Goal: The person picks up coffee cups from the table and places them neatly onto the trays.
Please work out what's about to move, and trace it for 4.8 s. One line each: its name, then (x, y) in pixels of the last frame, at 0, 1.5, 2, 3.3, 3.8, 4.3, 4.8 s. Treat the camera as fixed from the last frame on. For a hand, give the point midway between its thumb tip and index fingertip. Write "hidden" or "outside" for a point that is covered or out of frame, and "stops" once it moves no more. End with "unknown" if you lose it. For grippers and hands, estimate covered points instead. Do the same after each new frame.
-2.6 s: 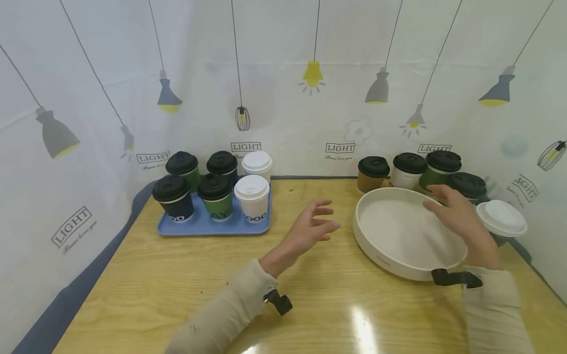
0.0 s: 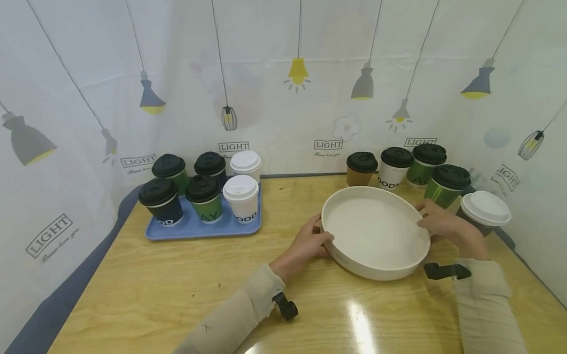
round cream tray: (376, 230) (321, 238) stops
black cup with white lid: (481, 214) (481, 214) (481, 214) (481, 214) (478, 217) (484, 213) (473, 196)
left hand: (328, 221) (275, 226) stops
right hand: (411, 214) (361, 222) (375, 207) (478, 205) (470, 208) (471, 204) (461, 188)

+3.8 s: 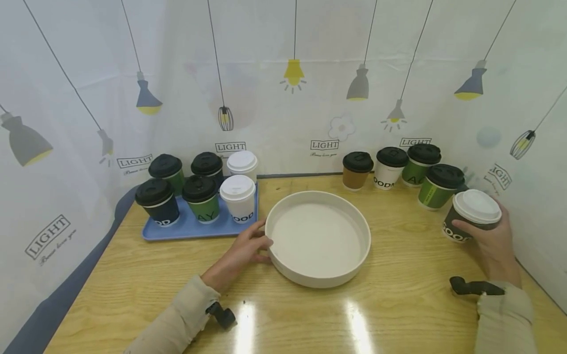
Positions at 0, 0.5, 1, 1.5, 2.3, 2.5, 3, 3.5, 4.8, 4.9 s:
black cup with white lid: (470, 215) (476, 211) (465, 194) (432, 182) (375, 182) (362, 186) (338, 193) (306, 201) (284, 211) (284, 211)
right hand: (464, 207) (465, 202) (455, 187) (426, 176) (371, 177) (359, 179) (336, 187) (306, 195) (285, 205) (285, 204)

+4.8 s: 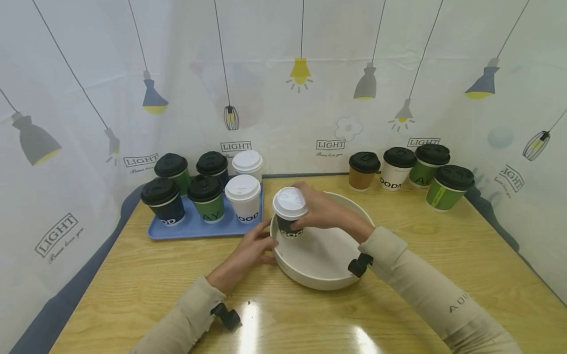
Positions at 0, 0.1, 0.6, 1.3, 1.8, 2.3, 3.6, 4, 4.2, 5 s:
green cup with black lid: (449, 187) (449, 187) (449, 187) (449, 187) (449, 187) (449, 187) (445, 188) (432, 188) (419, 186) (380, 182)
right hand: (291, 205) (291, 205) (291, 205) (331, 190) (428, 178) (449, 181) (432, 178) (427, 179) (409, 178) (371, 176)

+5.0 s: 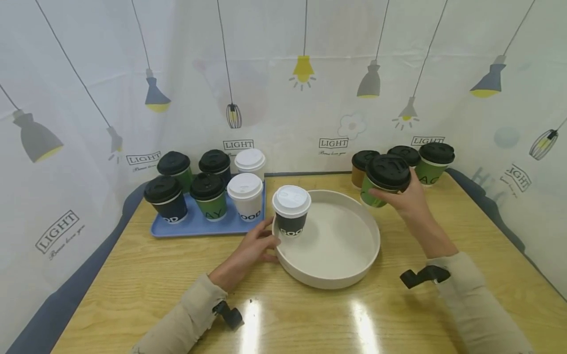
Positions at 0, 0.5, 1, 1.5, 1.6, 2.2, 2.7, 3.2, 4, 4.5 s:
green cup with black lid: (384, 181) (352, 185) (332, 189) (324, 193) (322, 193) (318, 195) (309, 194) stops
right hand: (374, 175) (347, 181) (329, 185) (325, 189) (325, 189) (324, 194) (349, 198) (365, 221) (366, 223) (362, 210)

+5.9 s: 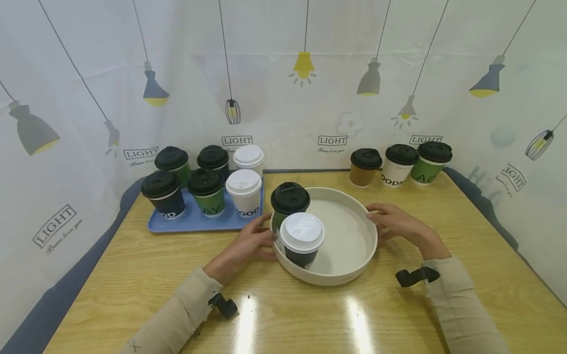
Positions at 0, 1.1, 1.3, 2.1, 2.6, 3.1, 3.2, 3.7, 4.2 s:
green lettered cup with black lid: (430, 162) (430, 162) (430, 162) (428, 164) (432, 170) (432, 176) (432, 175) (432, 177) (423, 178)
right hand: (361, 210) (404, 183) (431, 167) (427, 155) (432, 161) (432, 166) (434, 166) (429, 172) (418, 173)

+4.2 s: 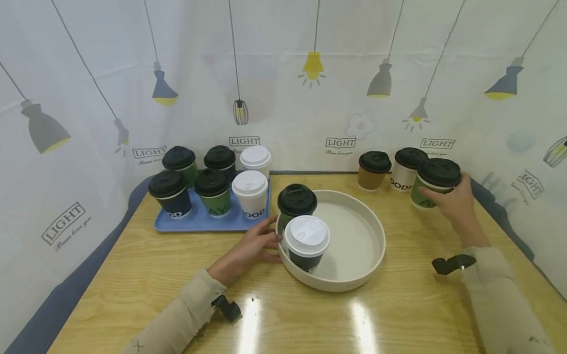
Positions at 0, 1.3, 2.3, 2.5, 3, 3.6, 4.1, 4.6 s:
green lettered cup with black lid: (434, 183) (358, 177) (331, 197) (331, 197) (330, 196) stops
right hand: (429, 177) (355, 174) (328, 195) (326, 197) (337, 192) (337, 191) (338, 191) (354, 192)

